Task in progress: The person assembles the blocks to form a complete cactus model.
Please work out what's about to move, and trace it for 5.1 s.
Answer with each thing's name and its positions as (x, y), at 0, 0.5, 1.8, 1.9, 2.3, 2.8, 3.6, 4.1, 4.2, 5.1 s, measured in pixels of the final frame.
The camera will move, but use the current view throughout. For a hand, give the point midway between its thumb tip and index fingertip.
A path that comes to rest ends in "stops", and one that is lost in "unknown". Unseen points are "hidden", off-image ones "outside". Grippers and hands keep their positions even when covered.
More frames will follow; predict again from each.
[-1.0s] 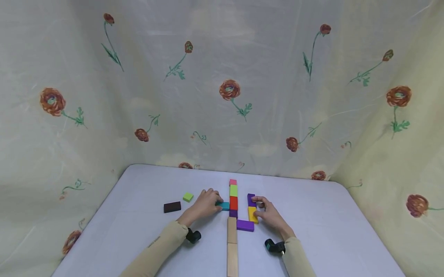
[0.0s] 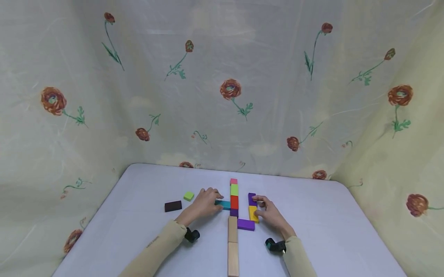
dark brown rectangular block: (173, 206) hidden (174, 208) (174, 208) (174, 208) (174, 207) (174, 207) (176, 208) (177, 210) (201, 206)
left hand: (228, 199) (208, 195) (183, 201) (182, 200) (182, 199) (183, 191) (181, 202) (183, 203) (185, 205) (208, 202)

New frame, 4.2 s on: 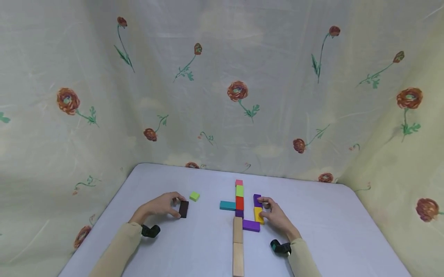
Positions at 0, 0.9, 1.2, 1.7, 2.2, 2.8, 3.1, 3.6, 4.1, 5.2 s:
dark brown rectangular block: (183, 209) (207, 207) (209, 202) (214, 195) (219, 194) stops
left hand: (190, 205) (213, 202) (215, 197) (219, 191) (224, 190) (225, 192) (225, 192) (221, 186) (205, 185) (203, 192)

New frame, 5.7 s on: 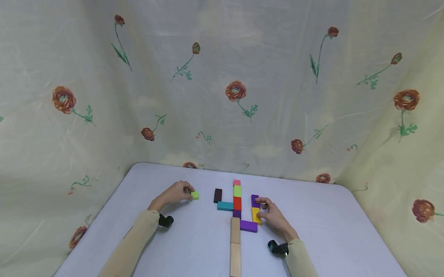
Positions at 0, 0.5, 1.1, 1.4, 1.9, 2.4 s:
small lime green square block: (195, 195) (202, 189) (214, 183) (216, 183) stops
left hand: (200, 191) (207, 185) (218, 180) (221, 180) stops

